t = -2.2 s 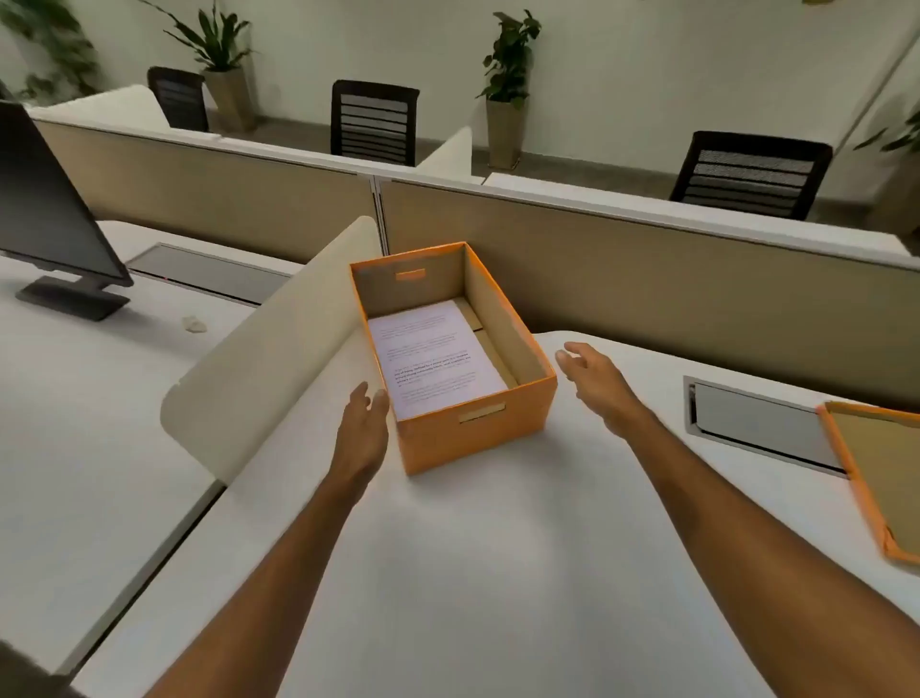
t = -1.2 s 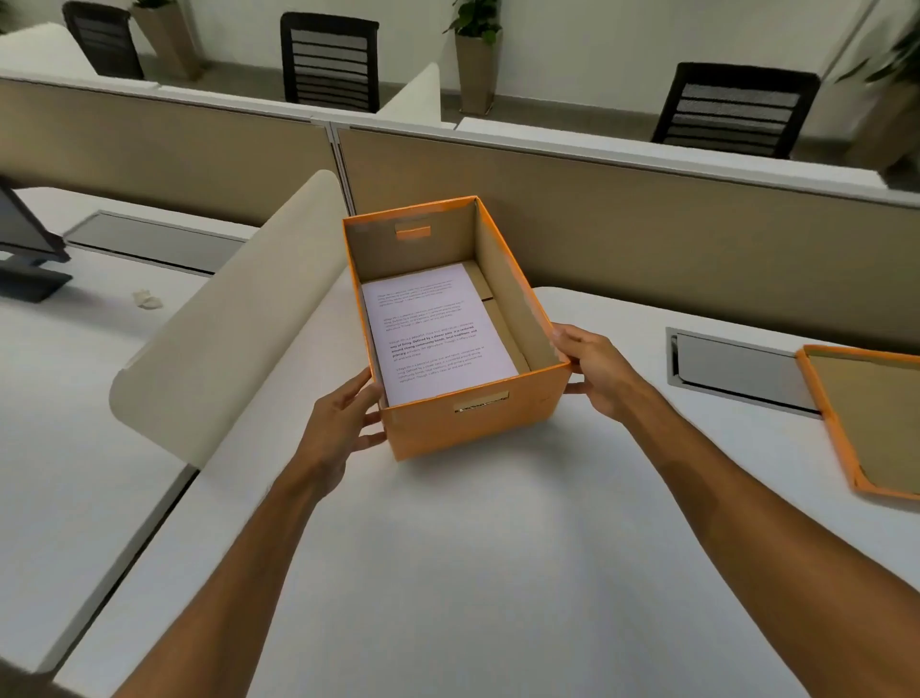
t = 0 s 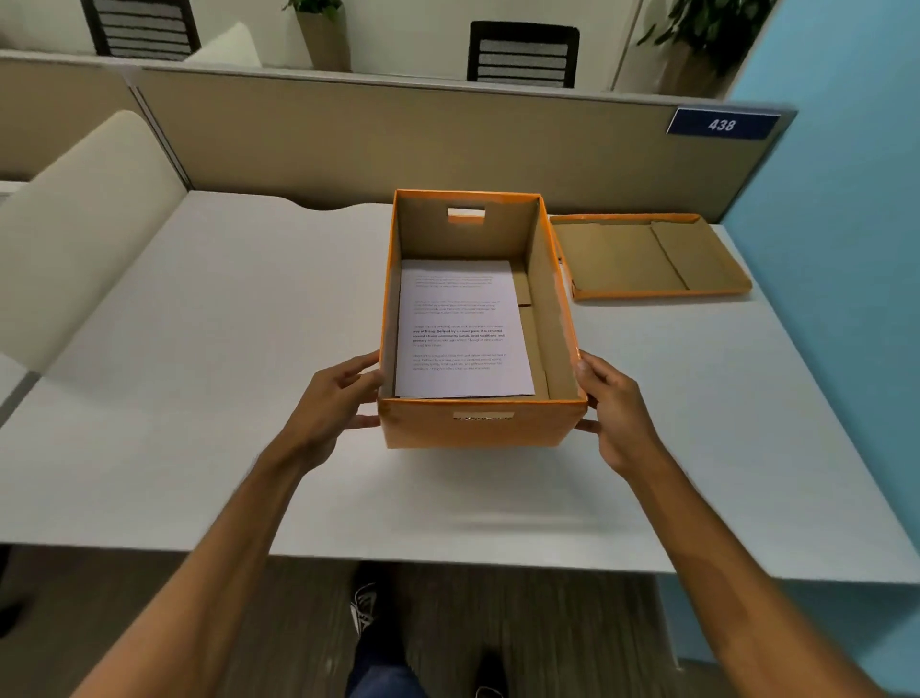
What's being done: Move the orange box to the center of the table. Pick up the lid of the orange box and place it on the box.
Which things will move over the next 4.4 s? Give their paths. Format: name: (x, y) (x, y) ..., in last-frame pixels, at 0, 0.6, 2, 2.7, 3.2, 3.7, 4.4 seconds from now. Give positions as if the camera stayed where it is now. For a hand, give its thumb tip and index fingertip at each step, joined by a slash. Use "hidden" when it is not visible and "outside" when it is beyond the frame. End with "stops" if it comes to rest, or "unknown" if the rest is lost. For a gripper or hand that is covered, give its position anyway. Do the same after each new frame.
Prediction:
orange cardboard box: (476, 334) (490, 396) (461, 394) stops
orange box lid: (647, 258) (647, 258) (647, 258) (647, 258) (632, 265) (630, 268) (638, 239)
left hand: (385, 369)/(391, 351) (399, 441)/(406, 422) (538, 396)/(525, 357) (681, 294)/(660, 269) (625, 282)/(592, 276) (606, 281)/(582, 279) (621, 239)/(586, 214)
right hand: (581, 363)/(567, 348) (601, 445)/(589, 425) (679, 422)/(679, 405) (753, 306)/(753, 296) (740, 287)/(756, 275) (736, 279)/(757, 274) (758, 277)/(777, 272)

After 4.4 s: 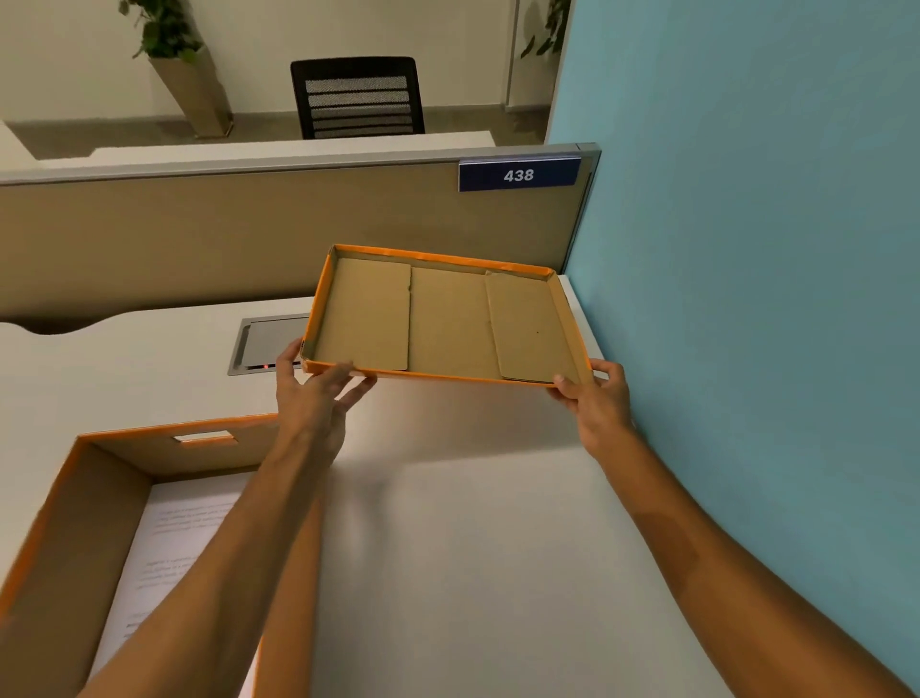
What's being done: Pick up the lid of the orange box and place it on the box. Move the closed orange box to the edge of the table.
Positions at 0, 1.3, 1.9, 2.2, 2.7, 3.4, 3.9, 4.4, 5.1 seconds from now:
orange box lid: (447, 319) (120, 337) (156, 344) (110, 433) (113, 582) (151, 611) (160, 610) (177, 601) (219, 598)
left hand: (354, 370)/(311, 337) outside outside outside outside outside outside outside outside/(40, 488)
right hand: (555, 381)/(582, 365) (213, 594)/(267, 559) outside/(345, 580) outside/(278, 597) outside/(235, 662) outside/(257, 686) outside/(259, 691) (227, 683)/(286, 629) (257, 426)/(280, 431)

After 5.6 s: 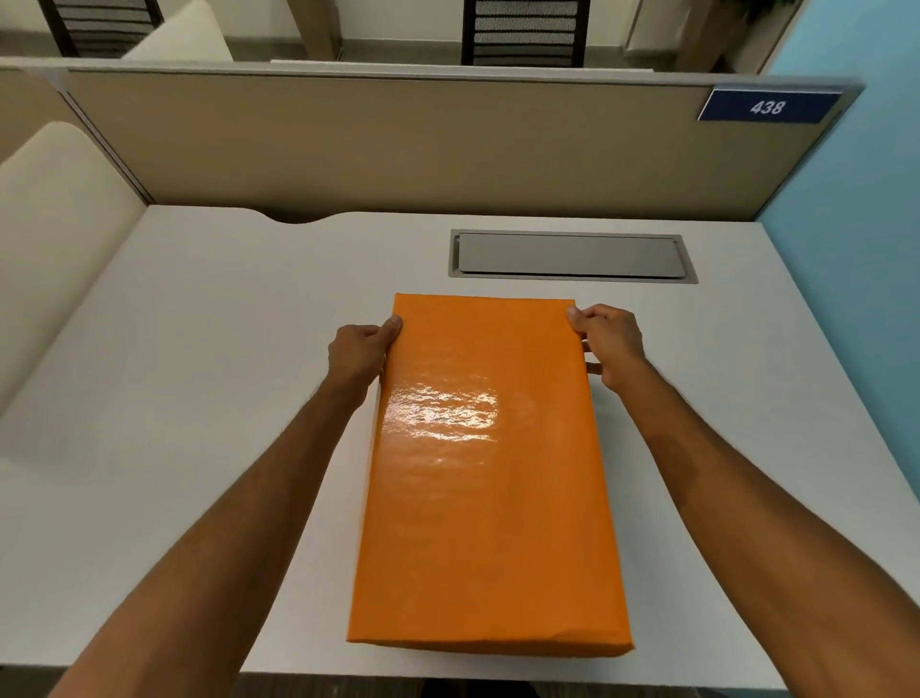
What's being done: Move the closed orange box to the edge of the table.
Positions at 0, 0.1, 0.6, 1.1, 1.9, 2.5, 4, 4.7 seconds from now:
orange cardboard box: (483, 654) (483, 654) (483, 654) (483, 654) (464, 650) (322, 558) (100, 336) (71, 330)
orange box lid: (489, 455) (487, 454) (489, 456) (485, 487) (462, 479) (283, 393) (78, 207) (66, 210)
left hand: (400, 313)/(401, 340) (398, 313)/(399, 338) (399, 373)/(376, 362) (384, 501)/(366, 471) (365, 511)/(344, 458) (191, 444)/(178, 412) (28, 245)/(29, 231) (31, 244)/outside
right hand: (570, 309)/(570, 323) (570, 308)/(569, 322) (577, 360)/(584, 358) (586, 487)/(603, 462) (560, 523)/(582, 457) (393, 421)/(424, 372) (166, 246)/(206, 229) (203, 255)/(233, 237)

